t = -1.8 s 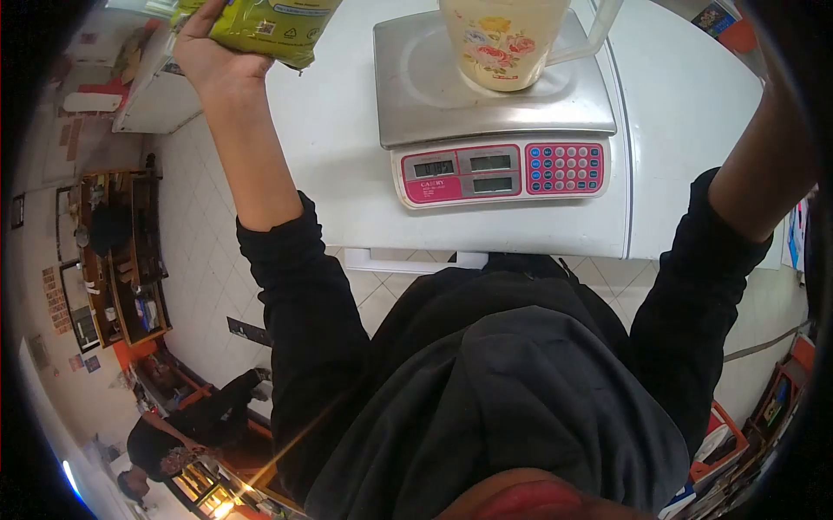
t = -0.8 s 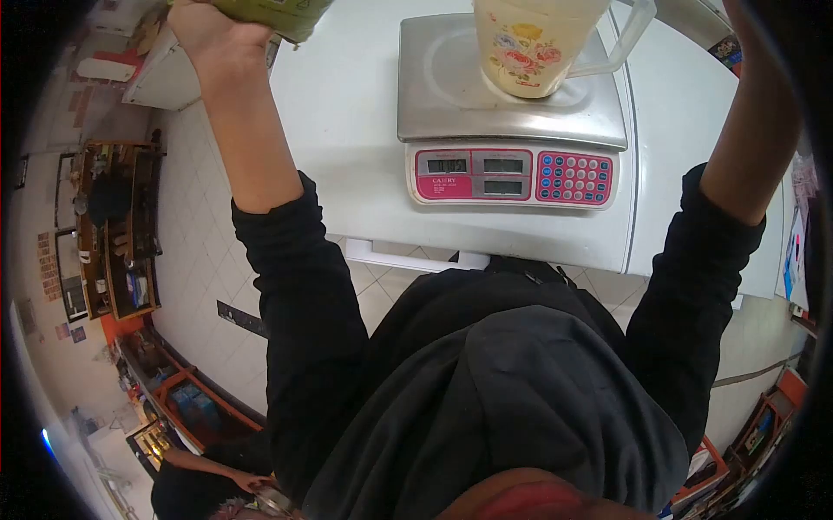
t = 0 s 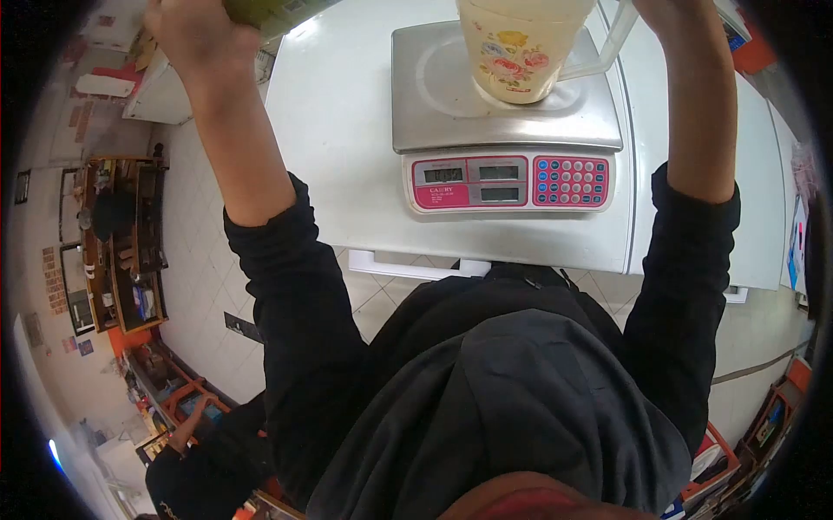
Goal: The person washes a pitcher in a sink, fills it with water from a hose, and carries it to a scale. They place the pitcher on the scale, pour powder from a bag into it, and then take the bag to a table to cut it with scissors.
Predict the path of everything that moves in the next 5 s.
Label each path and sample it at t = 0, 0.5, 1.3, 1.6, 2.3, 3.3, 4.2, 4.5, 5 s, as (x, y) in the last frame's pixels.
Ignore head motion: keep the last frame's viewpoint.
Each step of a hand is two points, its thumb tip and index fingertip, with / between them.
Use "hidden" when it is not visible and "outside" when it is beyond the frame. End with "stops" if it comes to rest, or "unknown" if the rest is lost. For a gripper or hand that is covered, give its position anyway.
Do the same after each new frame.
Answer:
green and blue powder bag: (276, 12) (299, 31) (311, 110) (337, 232) (410, 394) (320, 439) (185, 359) (161, 344) (140, 331)
left hand: outside outside (315, 185)/(329, 144) (355, 284)/(352, 244) (432, 361)/(440, 327) (299, 457)/(307, 458) (180, 363)/(188, 370) (158, 348)/(165, 352) (137, 330)/(140, 334)

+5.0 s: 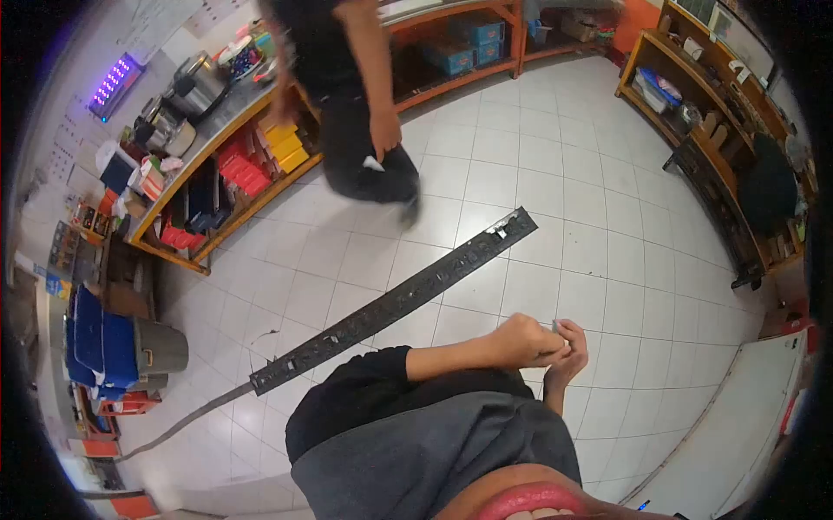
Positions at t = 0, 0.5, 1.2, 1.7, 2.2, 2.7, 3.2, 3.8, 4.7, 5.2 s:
green and blue powder bag: (557, 338) (623, 177) (660, 90) (645, 54) (623, 31) (608, 10) outside outside outside outside
left hand: (560, 352)/(540, 350) (637, 156)/(626, 155) (666, 91)/(659, 85) (647, 54)/(645, 59) (625, 29)/(626, 34) (603, 6)/(605, 9) outside outside outside outside
right hand: (577, 338)/(559, 330) (618, 187)/(618, 191) (658, 89)/(660, 99) (647, 53)/(647, 53) (626, 31)/(626, 33) (603, 8)/(598, 11) outside outside outside outside

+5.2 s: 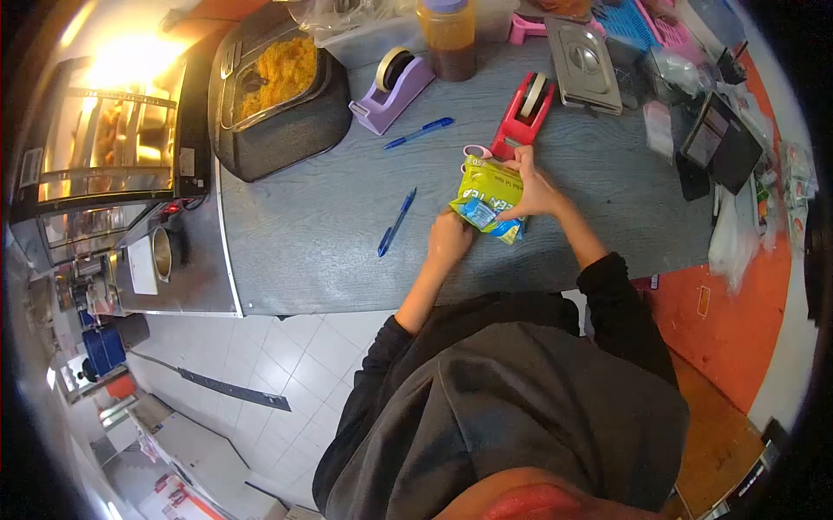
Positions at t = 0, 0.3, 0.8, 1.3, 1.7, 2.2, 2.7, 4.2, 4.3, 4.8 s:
green and blue powder bag: (491, 199) (497, 203) (499, 225) (476, 279) (480, 271) (474, 251) (439, 263) (138, 301) (138, 305) (127, 329)
round steel bowl: (164, 255) (164, 255) (164, 255) (164, 255) (164, 255) (164, 255) (164, 255) (125, 244) (119, 248) (106, 249)
pink-handled scissors: (478, 156) (478, 156) (510, 172) (519, 165) (486, 160) (518, 122) (518, 122) hidden hidden hidden
left hand: (473, 225)/(470, 220) (478, 224)/(479, 214) (493, 131)/(515, 154) (518, 159)/(515, 165) (482, 166)/(479, 168) (460, 255)/(465, 253) (437, 295)/(440, 270) (136, 311)/(140, 306) (136, 313)/(141, 309) (126, 336)/(130, 332)
right hand: (502, 212)/(515, 156) (510, 215)/(523, 156) (516, 237)/(516, 181) (488, 281)/(480, 237) (497, 279)/(483, 223) (491, 261)/(454, 212) (457, 268)/(420, 215) (136, 227)/(136, 221) (129, 233)/(129, 228) (117, 264)/(118, 261)

